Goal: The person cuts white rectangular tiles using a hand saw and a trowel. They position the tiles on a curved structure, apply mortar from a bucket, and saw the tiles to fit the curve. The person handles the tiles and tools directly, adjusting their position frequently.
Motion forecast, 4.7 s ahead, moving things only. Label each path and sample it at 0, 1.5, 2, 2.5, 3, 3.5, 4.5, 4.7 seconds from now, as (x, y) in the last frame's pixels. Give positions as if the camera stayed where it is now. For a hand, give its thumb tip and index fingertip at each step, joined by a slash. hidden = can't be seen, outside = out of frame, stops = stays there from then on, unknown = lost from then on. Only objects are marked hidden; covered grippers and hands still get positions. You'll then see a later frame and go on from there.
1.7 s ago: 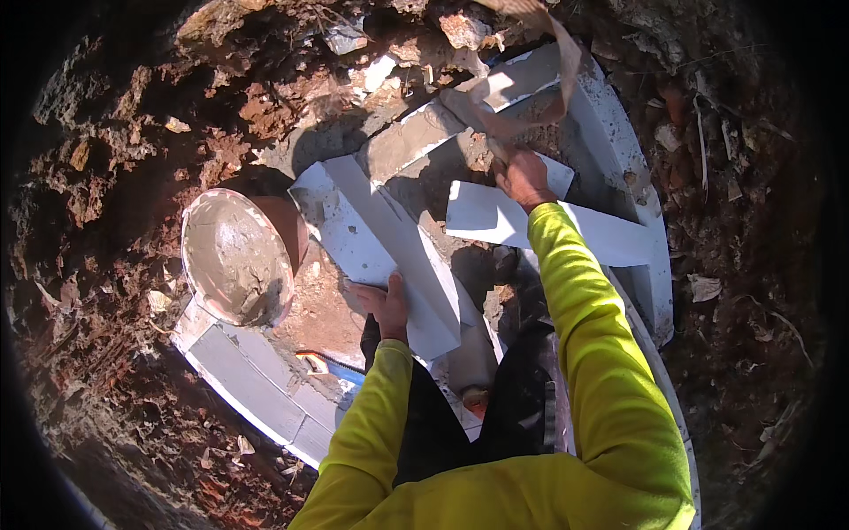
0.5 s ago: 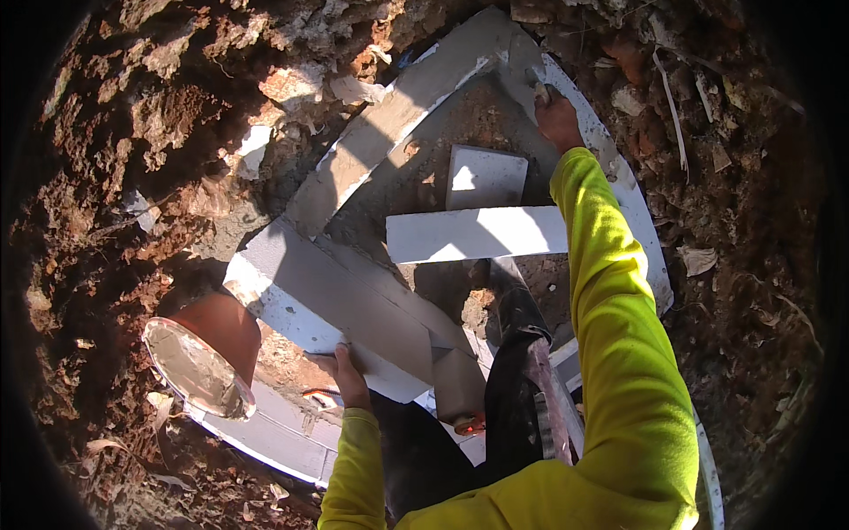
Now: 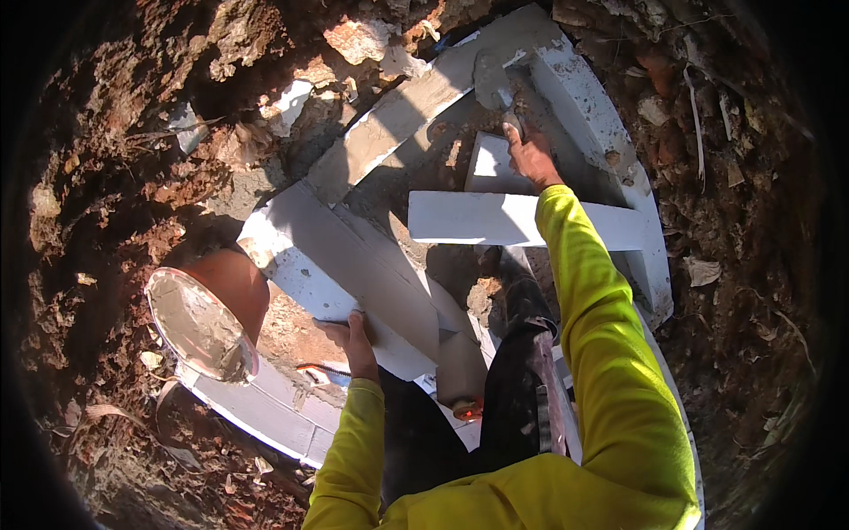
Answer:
trowel with wooden handle: (499, 93) (563, 95) (525, 137) (233, 390) (237, 371) stops
long white block: (520, 220) (520, 220) (520, 220) (520, 220) (520, 220) (528, 220) (541, 211) (519, 174)
left hand: (353, 313)/(317, 315) (342, 315)/(312, 316) (340, 322)/(313, 323) (361, 305)/(319, 307) (425, 346)/(381, 310) (459, 259)/(478, 197) (432, 304)/(430, 236) (407, 287)/(383, 219)
right hand: (504, 129)/(511, 127) (553, 122)/(575, 119) (505, 162)/(523, 156) (287, 431)/(289, 413) (364, 357)/(359, 318) (573, 248)/(569, 197) (619, 222)/(589, 173) (587, 155)/(544, 114)

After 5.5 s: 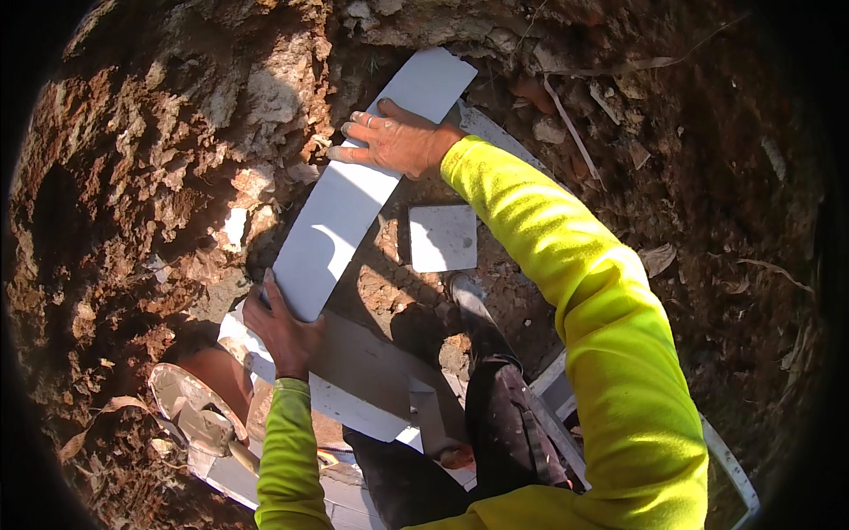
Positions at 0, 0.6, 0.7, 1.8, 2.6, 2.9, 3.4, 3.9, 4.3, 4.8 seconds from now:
long white block: (361, 179) (357, 164) (358, 162) (330, 186) (318, 201) (317, 213) (323, 205) (317, 215) (336, 188) (336, 188)
left hand: (312, 313)/(266, 270) (301, 293)/(263, 245) (300, 293)/(261, 246) (293, 289)/(256, 239) (293, 286)/(252, 236) (287, 278)/(255, 232) (285, 278)/(245, 248) (353, 294)/(296, 247) (379, 375)/(343, 339) (312, 469)/(288, 457)
right hand: (388, 156)/(330, 153) (383, 156)/(345, 124) (383, 159)/(363, 119) (413, 174)/(396, 175) (408, 155)/(413, 152) (401, 149)/(410, 142) (381, 156)/(397, 148) (447, 278)/(446, 275) (471, 367)/(478, 346) (535, 381)/(537, 357)

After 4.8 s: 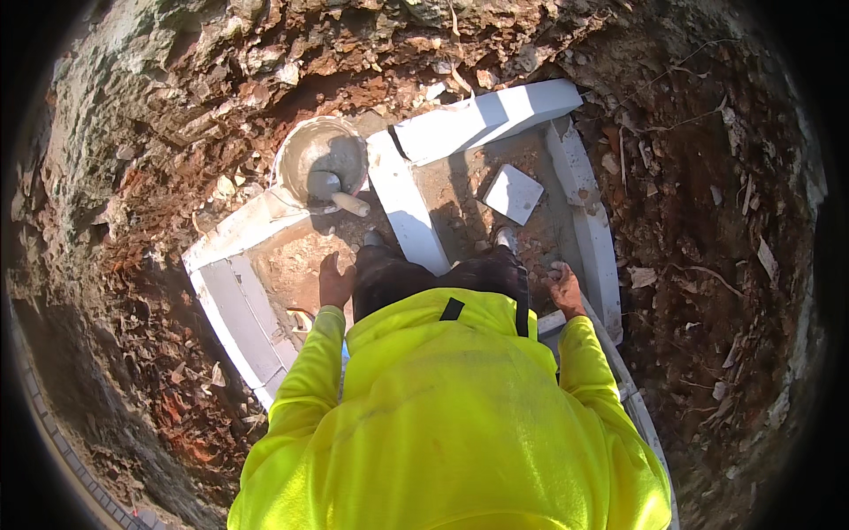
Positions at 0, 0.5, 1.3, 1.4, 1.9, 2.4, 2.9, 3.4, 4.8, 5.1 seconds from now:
left hand: (353, 268)/(337, 253) (352, 295)/(342, 288) (360, 320)/(353, 316) (360, 334)/(356, 332) (381, 338)/(386, 341) (411, 364)/(415, 371) (391, 355)/(389, 357) (363, 330)/(363, 326) (265, 158)/(275, 145) (259, 193)/(272, 181)
right hand: (546, 279)/(551, 267) (554, 280)/(559, 268) (561, 266)/(565, 257) (558, 255)/(562, 246) (548, 227)/(550, 221) (516, 186)/(515, 178) (553, 233)/(555, 225) (556, 264)/(560, 258) (468, 418)/(487, 419) (440, 369)/(456, 372)

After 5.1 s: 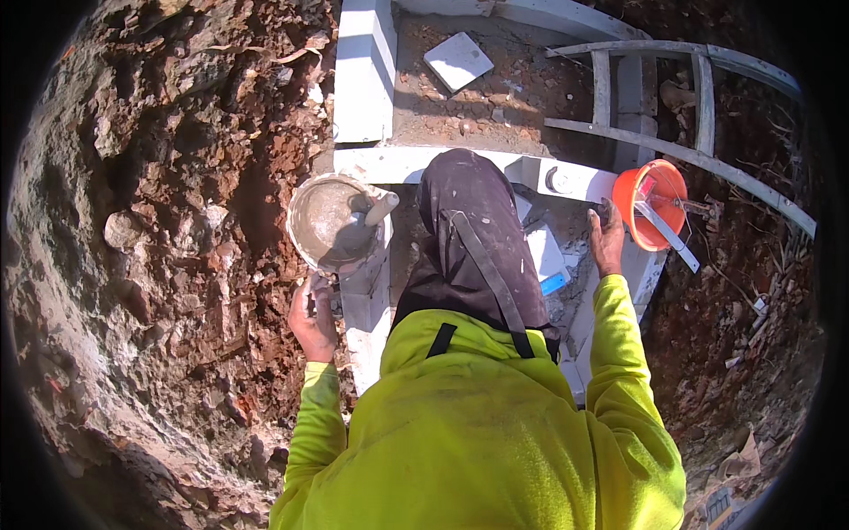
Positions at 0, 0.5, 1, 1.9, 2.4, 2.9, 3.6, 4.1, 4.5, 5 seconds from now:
tape measure: (558, 180) (558, 180) (558, 180) (558, 180) (521, 239) (520, 255) (435, 149) (388, 63) hidden hidden
left hand: (320, 292)/(316, 274) (397, 296)/(399, 281) (445, 312)/(452, 296) (447, 270)/(449, 256) (481, 246)/(483, 242) (515, 251)/(509, 236) (403, 154)/(400, 147) (348, 144)/(349, 142) (349, 150)/(343, 150) (348, 153)/(341, 154)
right hand: (593, 215)/(605, 202) (524, 328)/(531, 320) (506, 372)/(508, 366) (551, 214)/(575, 201) (521, 251)/(522, 217) (524, 256)/(517, 239) (448, 155)/(433, 136) (396, 61)/(395, 55) (361, 73)/(364, 71) (343, 76)/(344, 74)

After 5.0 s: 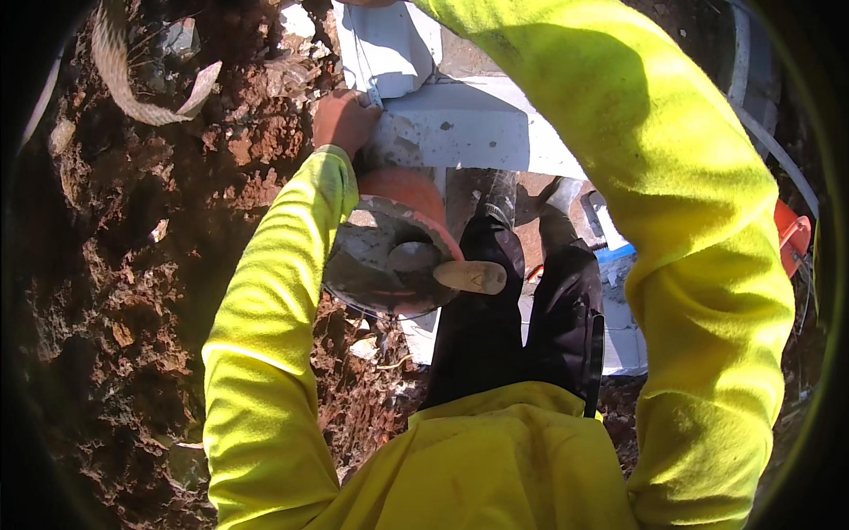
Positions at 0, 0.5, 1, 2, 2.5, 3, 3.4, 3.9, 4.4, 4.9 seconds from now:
tape measure: hidden hidden (625, 290) (609, 247) (614, 231) stops
thin white block offcut: (646, 242) (646, 242) (646, 242) (646, 242) (646, 242) (641, 269) (663, 320) (652, 307) (640, 300) (632, 250)
left hand: (377, 108)/(365, 109) (364, 105)/(355, 95) (584, 242)/(602, 219) (590, 172)/(618, 164) (607, 160)/(628, 157) (635, 189)/(650, 185) (651, 330)/(659, 291) (654, 295)/(647, 291) (637, 299)/(628, 295) (638, 258)/(630, 246)
right hand: outside outside (586, 286)/(607, 236) (599, 241)/(612, 239) (619, 251)/(616, 247) (625, 272)/(632, 280) (639, 335)/(658, 341) (613, 342)/(638, 320) (615, 310)/(624, 305) (617, 261)/(623, 259)

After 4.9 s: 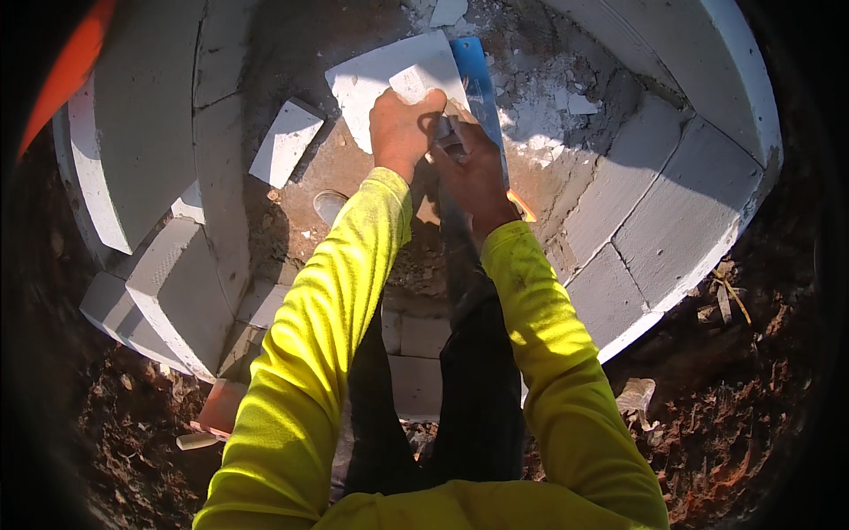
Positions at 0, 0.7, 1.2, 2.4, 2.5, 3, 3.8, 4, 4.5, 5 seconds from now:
thin white block offcut: (424, 103) (378, 47) (376, 82) (400, 63) (401, 63) (407, 67) (404, 64) (403, 68) stops
blue hand saw with orange handle: (483, 113) (483, 113) (483, 113) (483, 113) (487, 126) (502, 174) (467, 150) (470, 159) (472, 156) (468, 149)
left hand: (435, 96)/(415, 109) (374, 33)/(345, 19) (347, 38)/(331, 40) (365, 40)/(362, 32) (364, 40)/(364, 32) (359, 35)/(357, 21) (362, 31)/(362, 27) (355, 34)/(355, 32) (368, 31)/(368, 32) (366, 33)/(366, 32)
right hand: (439, 147)/(451, 122) (480, 212)/(489, 199) (405, 172)/(401, 149) (517, 219)/(535, 209) (517, 218)/(533, 211) (539, 242)/(553, 234) (505, 249)/(516, 224) (501, 257)/(510, 229) stops

